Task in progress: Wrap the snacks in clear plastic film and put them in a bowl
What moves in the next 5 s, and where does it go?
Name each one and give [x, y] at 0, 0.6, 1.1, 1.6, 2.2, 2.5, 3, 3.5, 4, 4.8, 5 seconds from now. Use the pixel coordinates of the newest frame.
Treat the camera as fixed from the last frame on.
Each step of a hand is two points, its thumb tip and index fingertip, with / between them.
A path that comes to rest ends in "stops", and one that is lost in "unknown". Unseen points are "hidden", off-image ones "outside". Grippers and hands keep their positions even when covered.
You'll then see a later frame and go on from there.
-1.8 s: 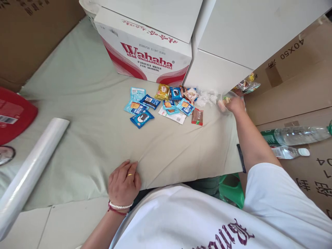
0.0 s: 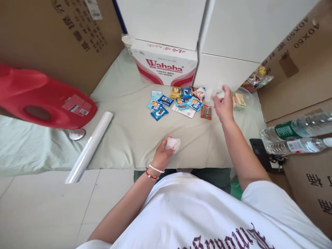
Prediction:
clear plastic film sheet: [173, 145] [188, 145] [188, 155] [192, 154] [190, 147] [195, 151] [182, 135] [182, 137] [184, 142] [182, 147] [184, 144]
left hand: [176, 149]/[171, 138] [179, 144]/[177, 147] [182, 152]/[183, 151] [190, 153]/[185, 151] [173, 142]/[169, 141] [165, 141]/[163, 137] [181, 136]/[181, 141] [173, 135]/[176, 139] [175, 136]/[176, 141] [175, 137]/[172, 138] [163, 134]/[160, 136]
right hand: [210, 94]/[212, 88] [201, 145]/[202, 145] [194, 149]/[195, 150] [195, 148]/[193, 150] [209, 145]/[210, 148] [210, 146]/[209, 147] [210, 131]/[208, 134] [197, 138]/[199, 140] [191, 141]/[192, 143] [196, 141]/[198, 143] [198, 141]/[200, 144]

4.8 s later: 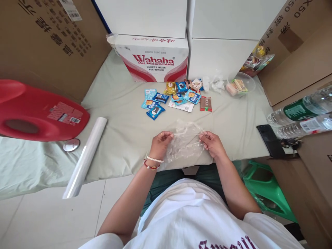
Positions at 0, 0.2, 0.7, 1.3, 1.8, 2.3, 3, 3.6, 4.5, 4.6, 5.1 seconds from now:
clear plastic film sheet: [185, 144] [186, 141] [191, 143] [186, 140] [190, 138] [189, 135] [187, 130] [183, 131] [186, 139] [187, 139] [185, 134]
left hand: [175, 134]/[172, 136] [161, 132]/[159, 136] [180, 133]/[179, 137] [161, 134]/[159, 134] [165, 118]/[168, 121] [165, 124]/[167, 125] [161, 125]/[157, 122] [169, 138]/[171, 135] [166, 144]/[170, 142] [172, 146]/[176, 147] [173, 148]/[173, 150]
right hand: [198, 135]/[201, 137] [200, 135]/[203, 138] [202, 138]/[204, 140] [206, 139]/[206, 140] [209, 142]/[209, 143] [193, 128]/[192, 116] [203, 113]/[208, 116] [190, 133]/[188, 134] [195, 146]/[187, 140] [194, 147]/[186, 140] [194, 146]/[189, 137]

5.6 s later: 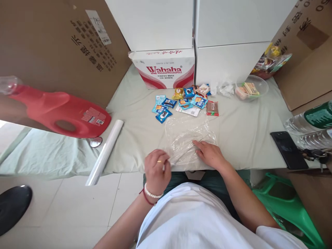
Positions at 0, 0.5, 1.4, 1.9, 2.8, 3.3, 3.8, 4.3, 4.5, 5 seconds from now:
clear plastic film sheet: [190, 140] [192, 144] [191, 145] [193, 149] [194, 150] [191, 149] [188, 146] [186, 140] stops
dark blue snack packet with barcode: [169, 103] [169, 103] [168, 102] [162, 112] [189, 140] [186, 142] [188, 141] stops
blue cookie packet: [163, 116] [163, 116] [163, 116] [160, 118] [187, 145] [184, 146] [188, 145] [188, 145] [188, 145] hidden
left hand: [167, 159]/[171, 158] [181, 149]/[179, 135] [180, 151]/[179, 137] [180, 150]/[179, 137] [181, 150]/[178, 136] [181, 150]/[177, 135] [164, 162]/[175, 151] [172, 154]/[174, 154] [167, 142]/[170, 144] [165, 144]/[169, 138]
right hand: [198, 150]/[194, 141] [208, 164]/[201, 160] [170, 105]/[171, 101] [165, 116]/[158, 115] [193, 144]/[188, 137] [192, 145]/[186, 137] [206, 172]/[201, 159] [199, 138]/[198, 140] [199, 130]/[199, 133] [190, 129]/[182, 127]

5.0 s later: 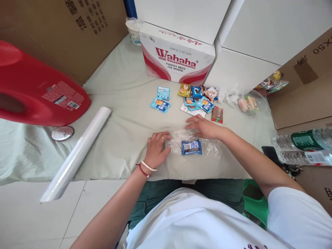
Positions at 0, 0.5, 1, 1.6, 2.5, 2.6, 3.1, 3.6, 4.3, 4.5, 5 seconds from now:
clear plastic film sheet: [192, 145] [190, 142] [189, 147] [203, 145] [195, 148] [190, 144] [234, 132] [242, 116] [251, 98] stops
dark blue snack packet with barcode: [191, 147] [191, 147] [186, 147] [201, 143] [195, 148] [203, 145] [233, 132] [241, 117] [251, 98] stops
clear plastic film sheet: [232, 98] [232, 98] [232, 98] [232, 98] [232, 98] [232, 98] [232, 98] [232, 98] [231, 105] [230, 125] [213, 159]
left hand: [167, 147]/[171, 140] [173, 136]/[165, 125] [172, 139]/[172, 139] [203, 161]/[210, 147] [204, 173]/[207, 168] [201, 177]/[204, 177] [162, 157]/[165, 155] [162, 157]/[166, 154] [159, 159]/[164, 157] [173, 155]/[174, 155] [208, 147]/[203, 145]
right hand: [196, 134]/[186, 130] [186, 132]/[181, 132] [192, 156]/[183, 153] [209, 157]/[203, 157] [202, 141]/[198, 141] [190, 144]/[191, 142] [236, 131]/[237, 125] unknown

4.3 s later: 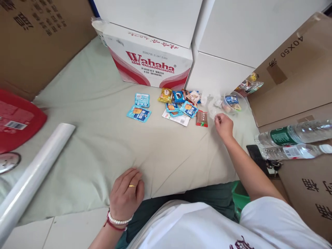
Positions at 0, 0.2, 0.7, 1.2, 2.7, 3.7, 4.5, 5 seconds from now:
clear plastic film sheet: [214, 109] [214, 130] [200, 169] [198, 160] [171, 164] [177, 162] [170, 162] [176, 161]
left hand: [140, 178]/[145, 175] [154, 172]/[157, 170] [193, 157]/[188, 154] [183, 162]/[181, 161] [144, 174]/[144, 169] [154, 156]/[148, 150] [142, 166]/[142, 163] [164, 152]/[159, 151]
right hand: [216, 118]/[214, 118] [218, 143]/[216, 141] [209, 182]/[207, 180] [206, 179]/[202, 167] [188, 160]/[189, 161] [196, 154]/[195, 155] [193, 139]/[191, 144] [192, 142]/[192, 147]

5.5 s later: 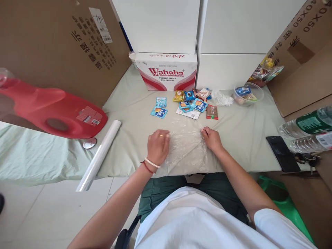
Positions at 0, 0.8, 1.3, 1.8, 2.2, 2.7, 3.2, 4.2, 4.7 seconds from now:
clear plastic film sheet: [186, 149] [182, 147] [187, 148] [187, 148] [187, 146] [188, 143] [189, 140] [185, 144] hidden
small blue and white snack packet: [189, 95] [189, 95] [189, 95] [189, 95] [190, 90] [195, 90] [196, 90] [185, 135] [185, 139]
left hand: [167, 135]/[169, 133] [169, 142]/[170, 133] [169, 137]/[172, 129] [169, 139]/[171, 130] [169, 139]/[171, 129] [168, 139]/[171, 129] [170, 141]/[170, 130] [172, 141]/[171, 129] unknown
right hand: [202, 130]/[202, 135] [193, 145]/[191, 135] [203, 144]/[202, 135] [194, 98]/[198, 98] [193, 94]/[195, 89] [196, 94]/[199, 93] [191, 95]/[197, 94] [187, 139]/[188, 132] [189, 144]/[189, 137]

